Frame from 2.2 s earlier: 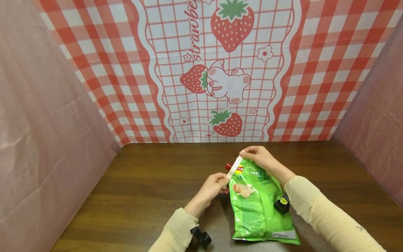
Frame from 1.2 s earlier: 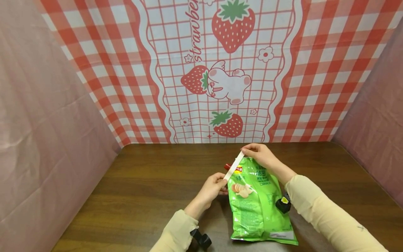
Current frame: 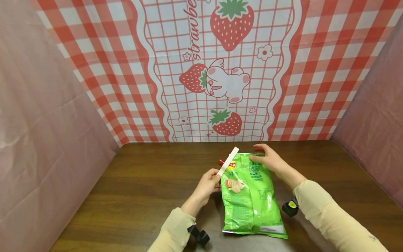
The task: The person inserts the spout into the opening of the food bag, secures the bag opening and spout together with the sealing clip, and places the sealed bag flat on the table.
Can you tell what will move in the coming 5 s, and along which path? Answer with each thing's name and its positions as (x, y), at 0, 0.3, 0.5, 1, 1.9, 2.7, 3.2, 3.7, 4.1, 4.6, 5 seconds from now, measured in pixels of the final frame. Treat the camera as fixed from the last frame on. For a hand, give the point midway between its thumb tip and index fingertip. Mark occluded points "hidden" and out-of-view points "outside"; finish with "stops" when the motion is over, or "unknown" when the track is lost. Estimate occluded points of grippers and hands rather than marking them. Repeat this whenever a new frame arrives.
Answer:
green snack bag: (249, 195) (246, 192) (243, 190) (240, 187) (237, 184) (235, 184) (236, 183) (235, 183) (235, 181) stops
white sealing clip: (227, 162) (224, 160) (221, 159) (218, 158) (215, 157) (213, 156) stops
small red spout: (221, 162) (218, 160) (215, 159) (213, 158) (209, 156) (208, 155) (208, 155) (210, 153) (212, 150) stops
left hand: (225, 174) (222, 172) (220, 170) (217, 169) (215, 168) (212, 167) (212, 166) (214, 168) (218, 172) stops
right hand: (255, 151) (258, 151) (258, 154) (256, 163) (249, 178) (247, 180) (247, 179) (248, 178) (248, 176) stops

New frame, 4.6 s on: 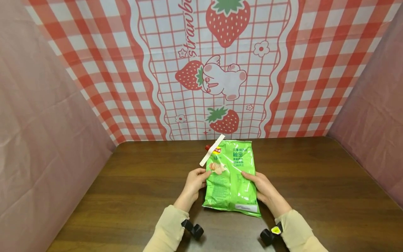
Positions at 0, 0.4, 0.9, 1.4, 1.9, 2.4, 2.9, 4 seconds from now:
white sealing clip: (212, 150) (212, 151) (211, 153) (209, 154) (209, 152) (208, 153) (207, 155) (208, 158)
small red spout: (208, 148) (207, 148) (207, 151) (205, 152) (205, 150) (203, 152) (203, 154) (204, 157)

